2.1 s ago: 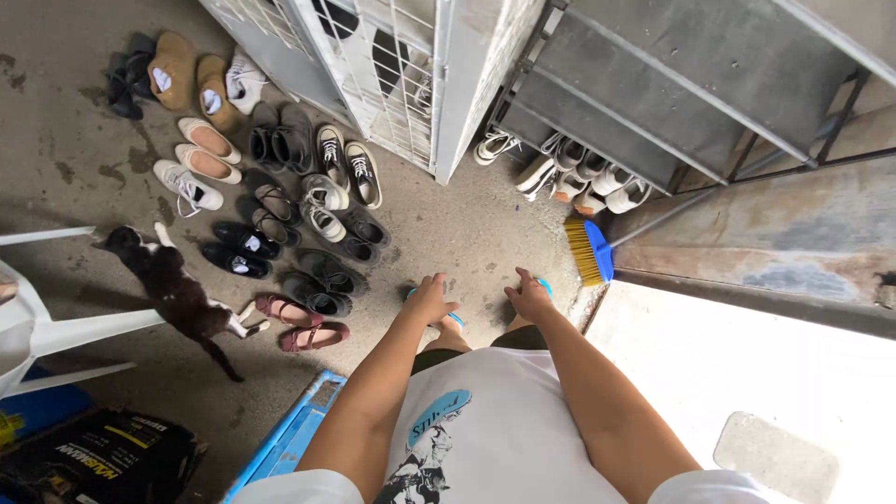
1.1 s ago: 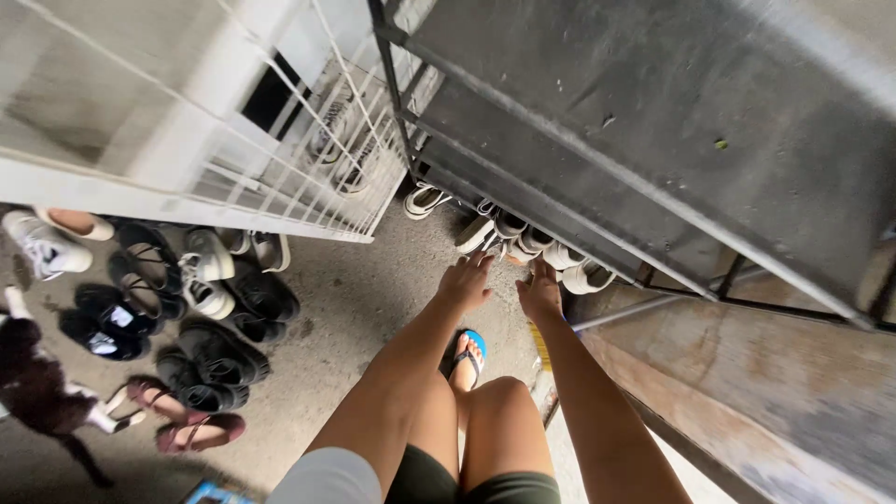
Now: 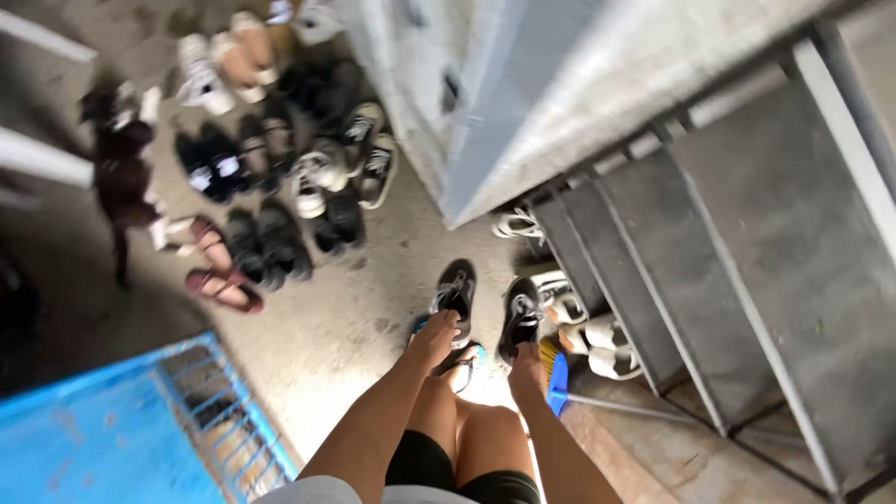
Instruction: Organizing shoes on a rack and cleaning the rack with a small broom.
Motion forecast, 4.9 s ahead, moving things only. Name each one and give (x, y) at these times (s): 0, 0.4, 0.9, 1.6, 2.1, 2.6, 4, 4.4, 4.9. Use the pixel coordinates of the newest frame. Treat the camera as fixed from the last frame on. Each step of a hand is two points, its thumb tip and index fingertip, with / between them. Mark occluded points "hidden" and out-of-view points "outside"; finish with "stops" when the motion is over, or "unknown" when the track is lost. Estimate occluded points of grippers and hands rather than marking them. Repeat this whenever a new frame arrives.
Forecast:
dark gray lace-up sneaker: (454, 297) (345, 308) (213, 275) (169, 253) (137, 268) (139, 291) (170, 315) stops
dark gray lace-up sneaker: (519, 318) (386, 306) (267, 265) (218, 233) (167, 245) (133, 253) (159, 287) stops
left hand: (452, 336)/(458, 321) (341, 327)/(329, 315) (205, 297)/(184, 286) (150, 264)/(134, 257) (129, 270)/(109, 271) (142, 279)/(114, 284) (377, 342)/(386, 305) (490, 374)/(501, 338) (567, 350)/(575, 352)
right hand: (513, 358)/(517, 344) (380, 336)/(377, 324) (242, 284)/(239, 271) (190, 242)/(184, 235) (137, 245)/(132, 241) (133, 261)/(115, 266) (413, 343)/(447, 331) (520, 394)/(545, 383) (574, 364)/(602, 361)

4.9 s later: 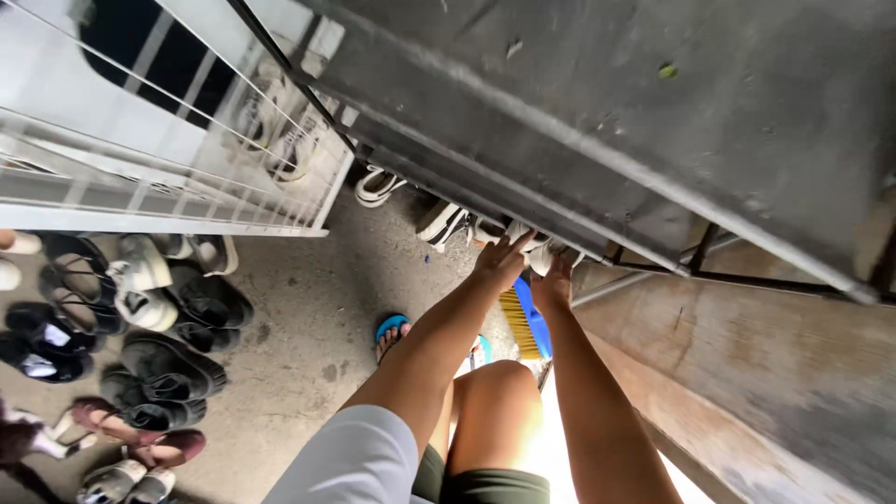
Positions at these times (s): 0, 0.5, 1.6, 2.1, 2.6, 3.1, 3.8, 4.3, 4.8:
white lace-up sneaker: (521, 235) (515, 236) (254, 381) (235, 306) (238, 289) stops
white lace-up sneaker: (553, 258) (557, 266) (297, 357) (269, 282) (272, 269) stops
left hand: (508, 271)/(519, 266) (502, 277)/(504, 269) (235, 415)/(240, 408) (227, 349)/(233, 345) (204, 391)/(212, 386) (205, 434)/(206, 420) (296, 417)/(284, 393) (336, 266)/(337, 242) (345, 194)/(339, 181)
right hand: (534, 274)/(560, 250) (538, 289)/(540, 289) (275, 392)/(276, 388) (241, 323)/(240, 317) (219, 377)/(220, 362) (232, 419)/(230, 394) (350, 397)/(358, 373) (393, 273)/(411, 261) (409, 232)/(418, 230)

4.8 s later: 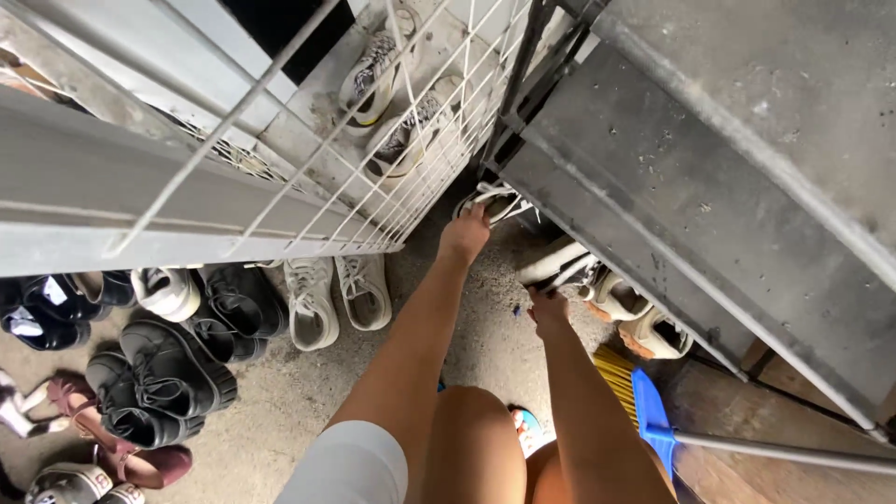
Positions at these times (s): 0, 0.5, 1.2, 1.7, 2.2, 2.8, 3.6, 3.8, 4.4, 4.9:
black sneaker with white stripe: (493, 204) (477, 273) (276, 450) (233, 470) (284, 437) stops
black sneaker with white stripe: (557, 266) (534, 300) (327, 424) (251, 415) (288, 401) stops
cream sneaker with orange heel: (616, 297) (616, 297) (616, 297) (616, 297) (616, 297) (616, 297) (564, 308) (560, 300) (521, 308) (434, 330)
cream sneaker with orange heel: (655, 335) (655, 335) (655, 335) (655, 335) (655, 335) (655, 335) (596, 341) (590, 333) (577, 328) (485, 336)
left hand: (481, 224)/(478, 207) (448, 334)/(453, 320) outside outside outside/(227, 491) outside/(435, 484) (559, 340)/(570, 334) (556, 329)/(568, 320) (517, 384)/(518, 379) (416, 408)/(412, 402)
right hand: (528, 288)/(535, 287) (516, 339)/(532, 322) (324, 500)/(318, 475) (248, 461)/(244, 457) (257, 480)/(244, 460) (475, 502)/(498, 453) (590, 363)/(630, 349) (597, 350)/(615, 338) (590, 388)/(592, 386) (475, 396)/(475, 387)

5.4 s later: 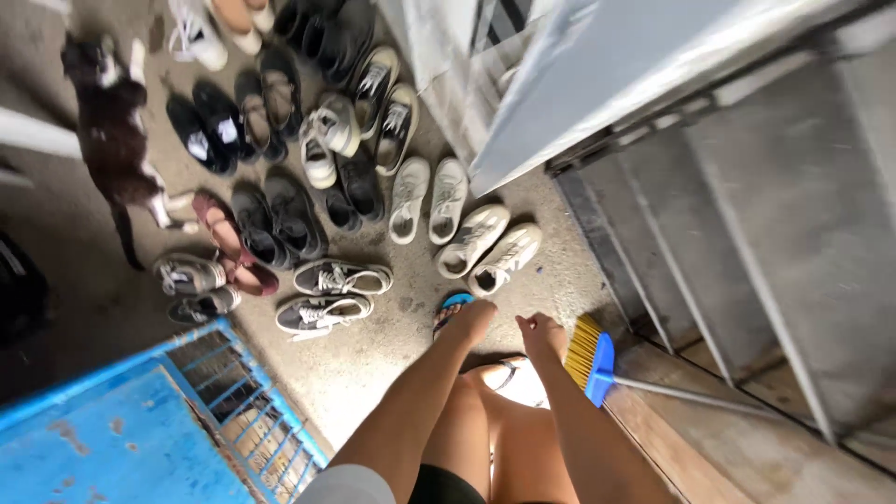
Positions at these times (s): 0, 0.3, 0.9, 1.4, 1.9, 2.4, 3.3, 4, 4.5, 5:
blue broom with yellow bristles: (598, 367) (598, 367) (623, 373) (624, 374) (631, 385) (588, 344) (547, 337) (573, 244) (584, 186) (594, 243)
left hand: (484, 321)/(496, 309) (557, 356)/(561, 358) (710, 426)/(728, 407) (760, 435)/(761, 413) (706, 481)/(704, 479) outside outside/(510, 475) (532, 376)/(530, 376) (537, 309)/(542, 299) (528, 332)/(529, 329)
right hand: (515, 319)/(525, 321) (578, 347)/(577, 351) (731, 436)/(753, 437) (764, 461)/(764, 456) (705, 499)/(686, 480) (639, 442)/(629, 429) (507, 428)/(491, 420) (533, 378)/(515, 375) (539, 310)/(539, 301) (530, 335)/(533, 328)

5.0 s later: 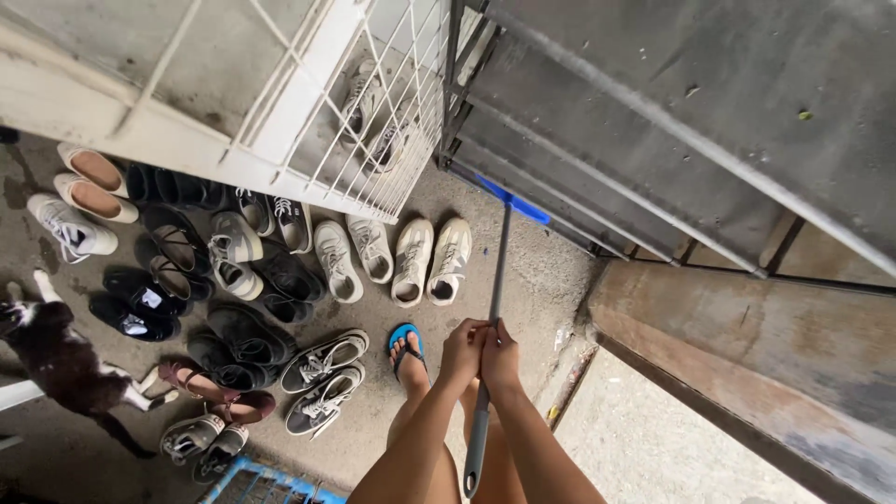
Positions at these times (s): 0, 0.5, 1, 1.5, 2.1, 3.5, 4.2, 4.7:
blue broom with yellow bristles: (511, 199) (517, 205) (519, 205) (498, 195) (535, 225) (530, 232) (581, 281) (597, 292)
left hand: (483, 328)/(485, 324) (493, 313)/(496, 307) (505, 307)/(509, 293) (508, 330)/(512, 320) (529, 359)/(533, 356) (517, 352)/(519, 346) (569, 424)/(570, 420) (582, 438)/(586, 418)
right hand: (490, 329)/(493, 318) (495, 312)/(503, 300) (512, 301)/(517, 289) (508, 324)/(512, 312) (531, 347)/(530, 339) (518, 347)/(525, 333) (567, 412)/(565, 397) (582, 401)/(567, 396)

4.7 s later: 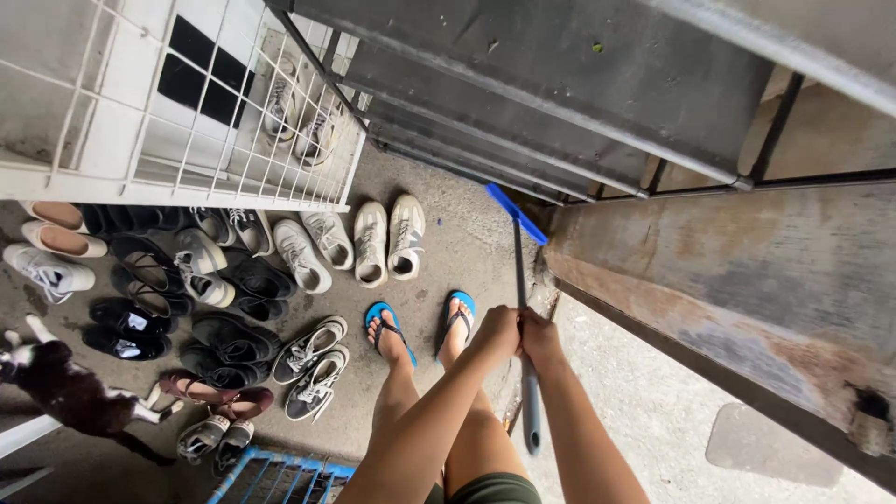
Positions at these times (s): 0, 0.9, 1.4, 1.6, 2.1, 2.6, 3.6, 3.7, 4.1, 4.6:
blue broom with yellow bristles: (517, 213) (449, 180) (446, 190) (478, 209) (491, 208) (501, 225) (380, 129) (380, 125) (421, 161) (429, 157)
left hand: (522, 341)/(524, 324) (465, 318)/(469, 307) (457, 290)/(460, 285) (472, 306)/(473, 298) (496, 339)/(496, 334) (487, 333)/(489, 337) (421, 259)/(429, 256) (420, 257)/(428, 260) (435, 275)/(442, 289) (434, 292)/(438, 313)
right hand: (524, 315)/(513, 315) (465, 304)/(468, 292) (460, 283)/(468, 271) (478, 298)/(486, 290) (498, 324)/(501, 316) (490, 315)/(489, 313) (423, 262)/(424, 252) (425, 266)/(425, 258) (430, 294)/(434, 281) (429, 299)/(434, 294)

